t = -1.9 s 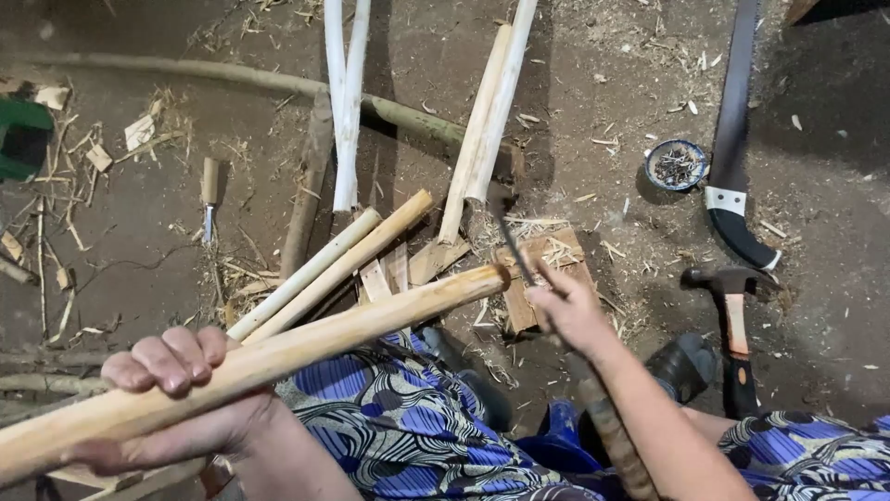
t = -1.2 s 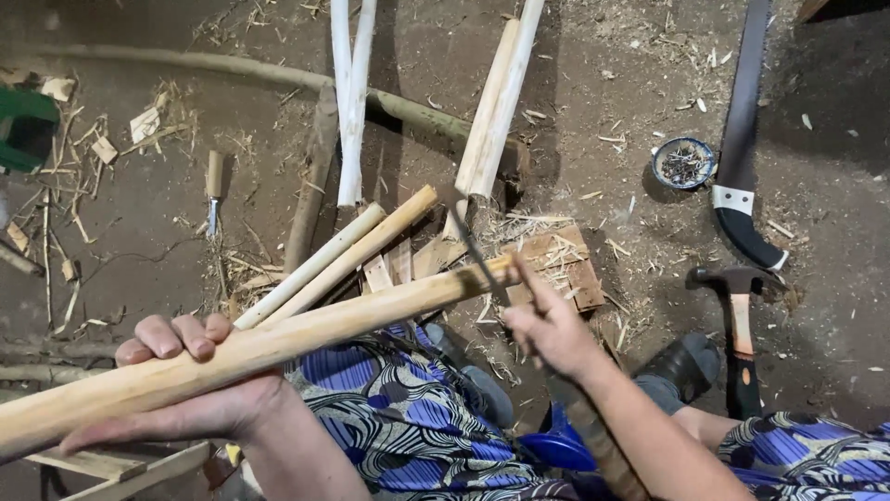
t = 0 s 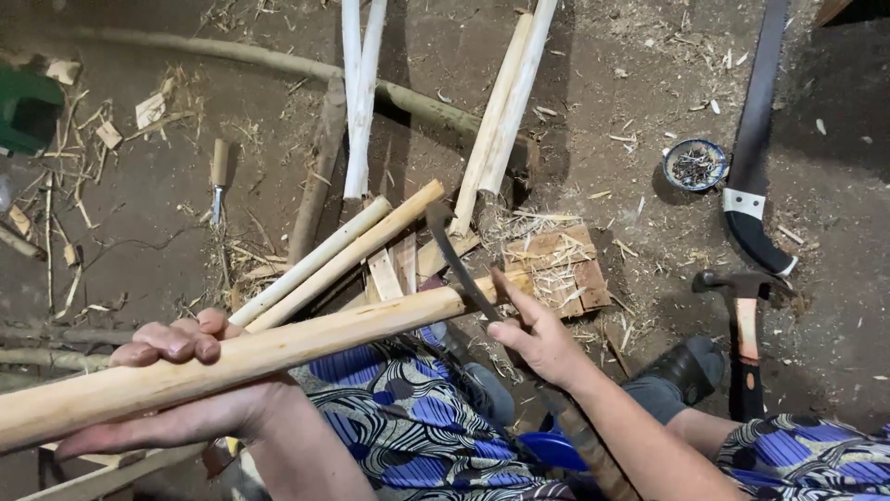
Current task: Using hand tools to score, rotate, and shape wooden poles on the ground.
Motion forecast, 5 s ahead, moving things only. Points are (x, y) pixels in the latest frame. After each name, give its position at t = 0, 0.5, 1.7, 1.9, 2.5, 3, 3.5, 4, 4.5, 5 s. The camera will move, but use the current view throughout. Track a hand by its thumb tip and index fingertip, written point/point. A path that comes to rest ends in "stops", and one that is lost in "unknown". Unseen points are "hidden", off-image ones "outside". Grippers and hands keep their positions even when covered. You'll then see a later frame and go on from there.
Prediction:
long peeled wooden pole: (250, 356) (249, 351) (259, 335) (263, 331) (268, 277) (259, 327) (242, 351) (248, 311) (258, 300) (259, 306)
curved billhook knife: (523, 352) (578, 331) (571, 339) (601, 335) (622, 344) (548, 381) (577, 366) (583, 359) (544, 358) (544, 367)
left hand: (89, 469)/(158, 359) (86, 464)/(148, 354) (100, 402)/(184, 341) (139, 376)/(202, 316) (376, 244)/(366, 246) (179, 309)/(186, 315) (203, 327)/(201, 335) (222, 278)/(207, 280) (283, 259)/(266, 265) (267, 268)/(252, 276)
right hand: (490, 327)/(495, 270) (543, 290)/(554, 257) (533, 297)/(533, 261) (564, 292)/(585, 231) (584, 307)/(584, 252) (515, 372)/(512, 371) (548, 336)/(530, 331) (551, 313)/(548, 326) (514, 351)/(509, 357) (514, 360)/(501, 346)

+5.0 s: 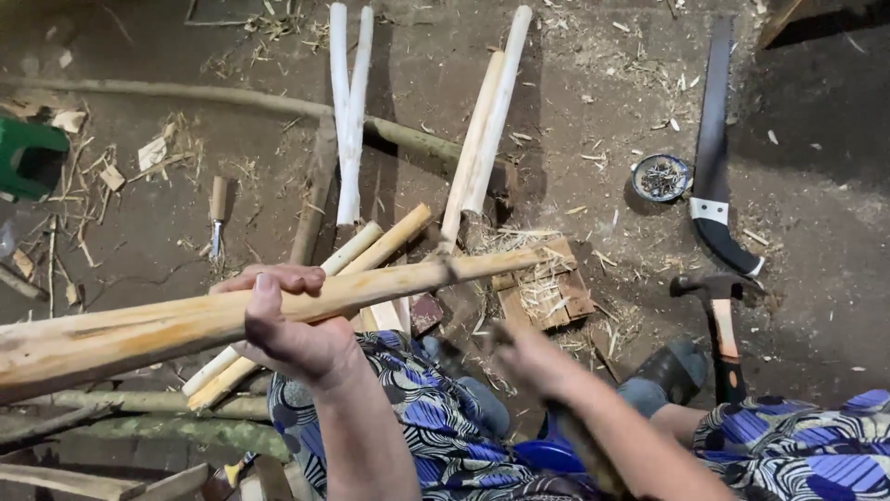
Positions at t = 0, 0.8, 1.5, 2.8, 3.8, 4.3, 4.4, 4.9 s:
long peeled wooden pole: (257, 313) (267, 323) (275, 324) (270, 350) (277, 338) (267, 340) (268, 337) (264, 327)
curved billhook knife: (528, 376) (509, 364) (556, 351) (521, 367) (526, 378) (545, 362) (524, 373) (542, 366)
left hand: (264, 278)/(251, 287) (268, 293)/(253, 299) (305, 304)/(288, 292) (292, 333)/(289, 318) (280, 312)/(280, 302) (284, 304)/(270, 305) (279, 298)/(268, 305) (217, 362)/(243, 286)
right hand: (499, 370)/(487, 359) (470, 359)/(477, 294) (512, 306)/(507, 257) (485, 327)/(499, 284) (481, 329)/(491, 286) (508, 310)/(521, 275) (479, 331)/(491, 283) (505, 306)/(519, 279)

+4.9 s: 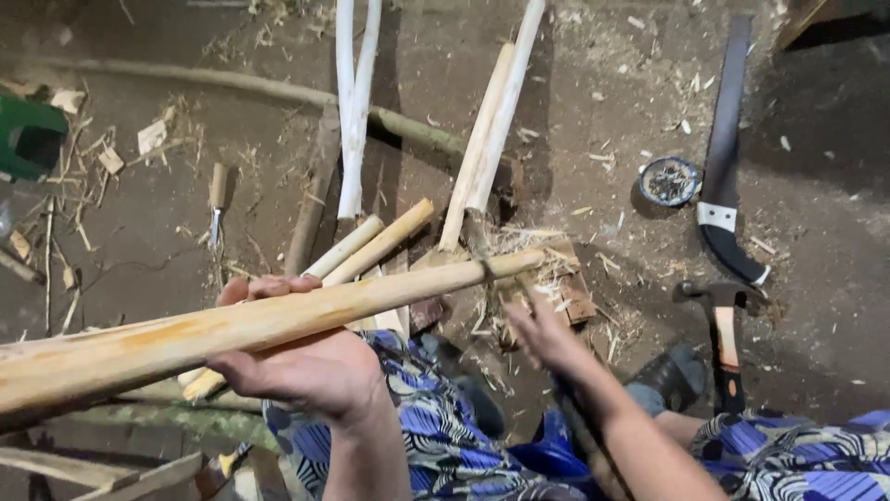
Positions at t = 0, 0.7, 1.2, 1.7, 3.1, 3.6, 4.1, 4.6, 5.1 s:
long peeled wooden pole: (257, 324) (256, 341) (270, 327) (268, 329) (261, 380) (263, 356) (258, 345) (281, 363) (274, 360)
curved billhook knife: (548, 362) (499, 386) (503, 380) (468, 384) (510, 361) (540, 359) (578, 337) (513, 354) (541, 354)
left hand: (206, 363)/(236, 281) (241, 354)/(255, 302) (209, 345)/(240, 309) (211, 346)/(240, 308) (286, 379)/(294, 327) (253, 361)/(263, 314) (244, 341)/(260, 305) (275, 367)/(278, 331) (260, 368)/(267, 327)
right hand: (511, 300)/(527, 271) (473, 358)/(469, 292) (466, 342)/(477, 294) (442, 397)/(455, 303) (474, 347)/(463, 288) (500, 311)/(499, 270) (539, 283)/(545, 257) (471, 331)/(469, 275) (498, 305)/(495, 269)

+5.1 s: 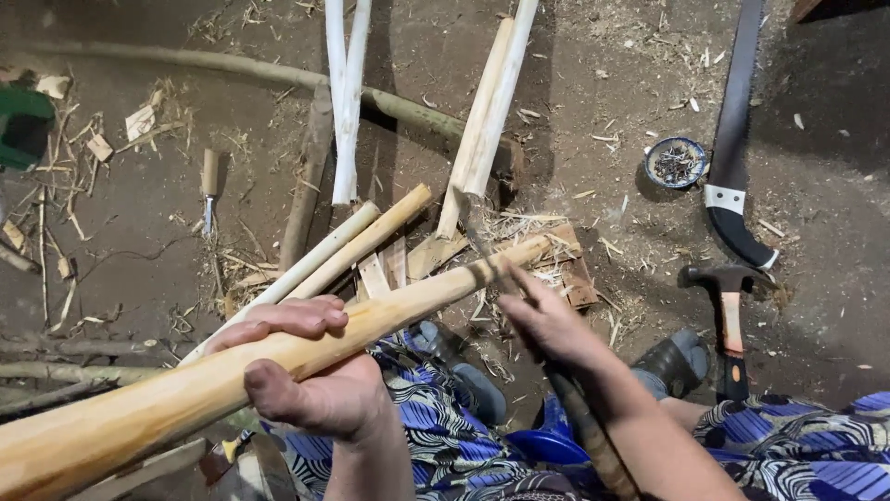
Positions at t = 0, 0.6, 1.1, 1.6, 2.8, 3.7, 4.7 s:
long peeled wooden pole: (257, 366) (267, 352) (276, 318) (285, 291) (282, 279) (253, 260) (241, 298)
curved billhook knife: (542, 348) (481, 366) (551, 347) (558, 341) (575, 323) (496, 355) (514, 354)
left hand: (240, 376)/(250, 329) (253, 367)/(264, 317) (206, 320)/(223, 294) (285, 259)/(267, 262) (265, 250)/(282, 260) (282, 243)/(277, 235) (240, 292)/(239, 276)
right hand: (497, 298)/(495, 260) (455, 358)/(461, 274) (510, 282)/(529, 257) (521, 288)/(525, 289) (543, 292)/(549, 285) (483, 354)/(509, 271) (494, 348)/(511, 281)

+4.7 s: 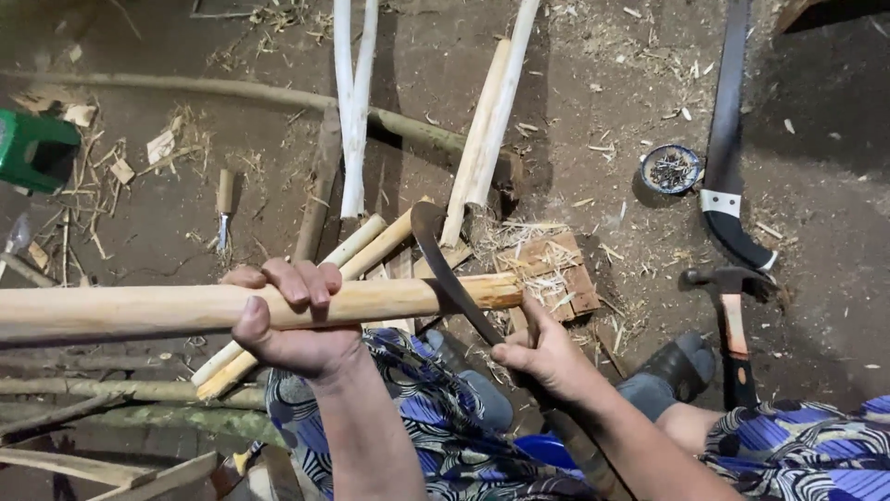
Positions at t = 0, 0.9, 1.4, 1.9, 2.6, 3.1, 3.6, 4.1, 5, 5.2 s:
long peeled wooden pole: (250, 306) (245, 299) (225, 345) (202, 357) (428, 199) (233, 220) (321, 151) (264, 207) (303, 267) (311, 265)
curved billhook knife: (515, 362) (541, 359) (583, 356) (609, 349) (738, 382) (718, 412) (720, 426) (703, 405) (540, 358) (535, 362)
left hand: (249, 300)/(248, 286) (350, 287)/(335, 270) (322, 321)/(303, 306) (325, 338)/(302, 315) (375, 232)/(368, 230) (347, 209)/(330, 227) (439, 173)/(408, 170) (205, 187)/outside (197, 228)/(146, 219) (193, 231)/(140, 224)
right hand: (495, 356)/(511, 290) (513, 335)/(530, 275) (544, 313)/(551, 262) (571, 315)/(566, 273) (721, 402)/(703, 363) (698, 412)/(685, 366) (691, 425)/(689, 371) (678, 410)/(672, 396) (519, 302)/(518, 345) (518, 302)/(512, 344)

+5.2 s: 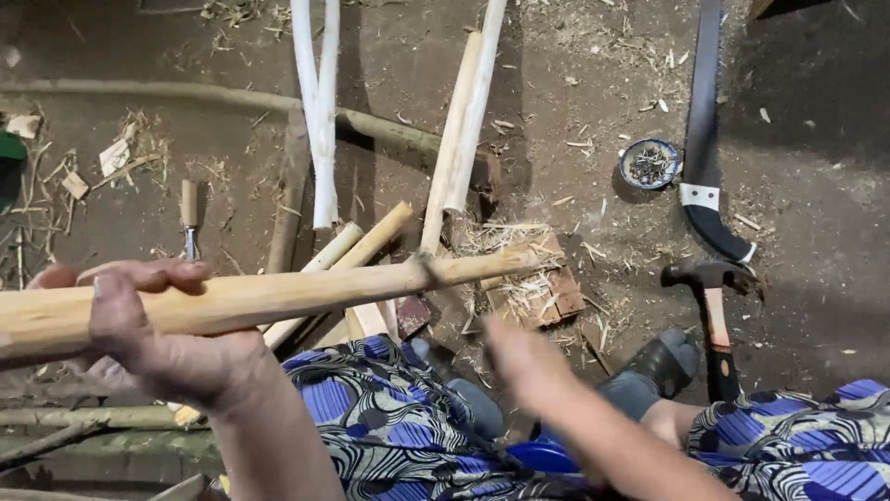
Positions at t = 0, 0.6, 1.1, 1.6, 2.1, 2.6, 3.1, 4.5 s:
long peeled wooden pole: (257, 299) (257, 301) (251, 288) (240, 300) (223, 335) (237, 377) (239, 342) (244, 302)
curved billhook knife: (512, 376) (516, 363) (519, 361) (485, 368) (486, 375) (490, 371) (488, 364) (523, 363)
left hand: (108, 277)/(43, 273) (100, 322)/(28, 287) (57, 301)/(101, 281) (62, 298)/(90, 293) (117, 320)/(49, 318) (166, 385)/(76, 367) (83, 444)/(56, 320) (19, 350)/(30, 285)
right hand: (492, 314)/(487, 359) (491, 304)/(495, 351) (497, 290)/(493, 339) (451, 355)/(468, 365) (466, 370)/(457, 274) (445, 359)/(449, 268) (456, 346)/(476, 270) (483, 304)/(493, 263)

